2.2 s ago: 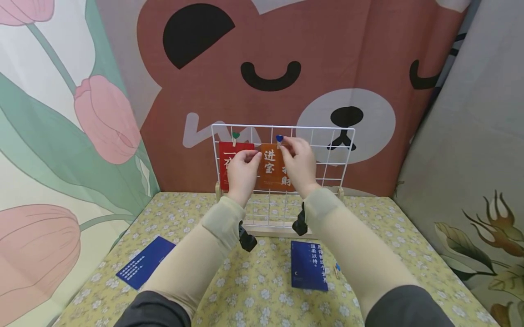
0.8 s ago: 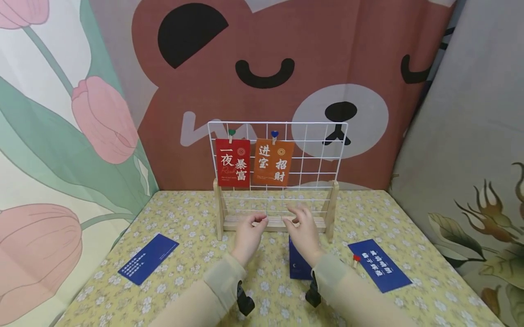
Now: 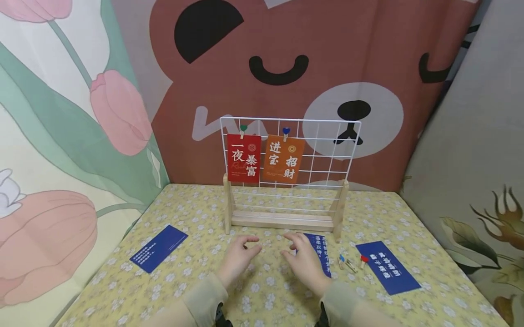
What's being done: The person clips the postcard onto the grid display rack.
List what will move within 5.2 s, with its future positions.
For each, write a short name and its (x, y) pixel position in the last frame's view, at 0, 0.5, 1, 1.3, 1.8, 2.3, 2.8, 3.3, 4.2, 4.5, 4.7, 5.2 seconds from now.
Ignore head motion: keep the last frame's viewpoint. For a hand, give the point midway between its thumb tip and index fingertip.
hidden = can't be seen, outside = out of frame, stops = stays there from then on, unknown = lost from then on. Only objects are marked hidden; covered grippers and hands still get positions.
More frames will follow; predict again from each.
blue postcard with small horizontal text: (159, 249) (159, 249) (159, 249) (160, 248) (162, 250) (196, 252) (242, 258) (263, 264) (264, 270) stops
wooden clip with light blue heart: (342, 260) (342, 260) (342, 260) (342, 260) (342, 260) (342, 260) (342, 260) (342, 258) (341, 256) (338, 256) (338, 252) (330, 251)
left hand: (262, 244) (199, 236) (161, 246) (148, 256) (147, 259) (180, 255) (227, 255) (248, 259) (251, 262) (250, 262) (248, 264) (244, 265)
right hand: (284, 243) (282, 246) (288, 250) (286, 252) (296, 251) (301, 250) (310, 247) (332, 238) (341, 258) (339, 260) (338, 257) (334, 251)

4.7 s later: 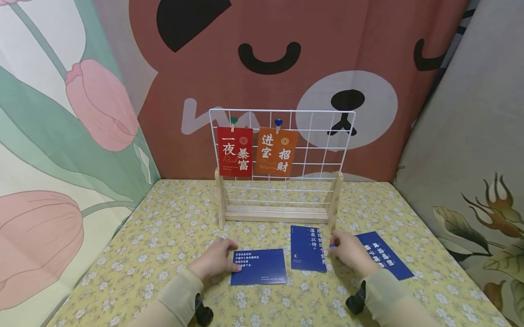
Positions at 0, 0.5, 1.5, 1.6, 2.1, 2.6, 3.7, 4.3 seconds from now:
blue postcard with small horizontal text: (259, 267) (258, 265) (256, 259) (255, 258) (253, 244) (250, 217) (251, 200) (249, 201)
wooden clip with light blue heart: (332, 245) (325, 244) (326, 244) (326, 244) (318, 234) (284, 207) (262, 187) (259, 185)
left hand: (243, 259) (239, 261) (236, 252) (235, 252) (231, 237) (230, 214) (233, 196) (232, 197)
right hand: (333, 250) (329, 244) (328, 246) (328, 246) (318, 234) (286, 206) (264, 185) (259, 185)

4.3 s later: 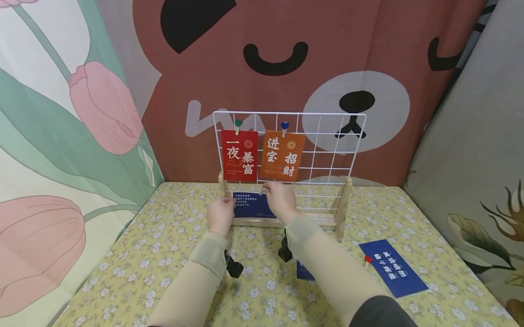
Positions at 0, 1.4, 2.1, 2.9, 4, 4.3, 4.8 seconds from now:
blue postcard with vertical text and crescent moon: (304, 272) (304, 272) (304, 272) (321, 261) (322, 271) (322, 269) (325, 266)
left hand: (236, 201) (254, 212) (281, 230) (304, 240) (302, 244) (300, 239) (300, 234)
right hand: (264, 189) (277, 206) (311, 224) (347, 238) (350, 266) (352, 264) (354, 257)

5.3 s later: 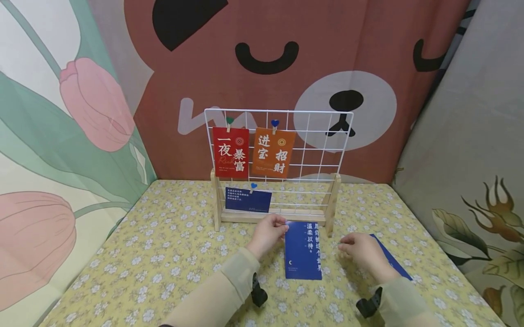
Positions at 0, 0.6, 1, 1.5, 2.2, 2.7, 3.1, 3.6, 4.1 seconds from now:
blue postcard with vertical text and crescent moon: (303, 250) (302, 232) (306, 204) (311, 171) (317, 157) stops
wooden clip with teal heart: (340, 245) (332, 214) (332, 185) (331, 150) (326, 129) (319, 133) (319, 130) stops
left hand: (290, 226) (289, 212) (292, 185) (301, 153) (307, 137) (306, 136) (306, 139) (307, 157) (309, 179)
right hand: (342, 245) (338, 209) (338, 179) (338, 144) (329, 122) (322, 125) (321, 123) (335, 131) (353, 172)

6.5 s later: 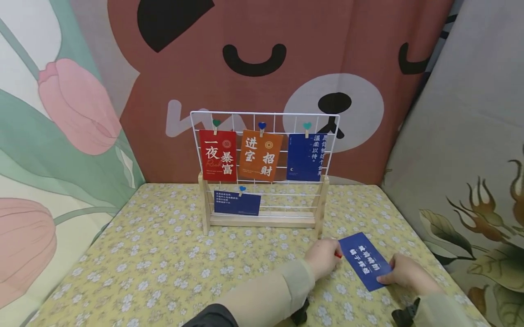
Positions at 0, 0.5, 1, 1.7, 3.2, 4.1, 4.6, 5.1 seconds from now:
blue postcard with two lines of large text: (366, 261) (357, 260) (345, 263) (323, 261) (285, 222) (284, 208) stops
wooden clip with red heart: (337, 255) (327, 253) (318, 253) (305, 247) (271, 217) (272, 198) (274, 195) (276, 195)
left hand: (344, 260) (333, 252) (323, 248) (308, 241) (274, 213) (278, 197) stops
right hand: (385, 276) (383, 263) (370, 257) (346, 250) (308, 211) (302, 199) stops

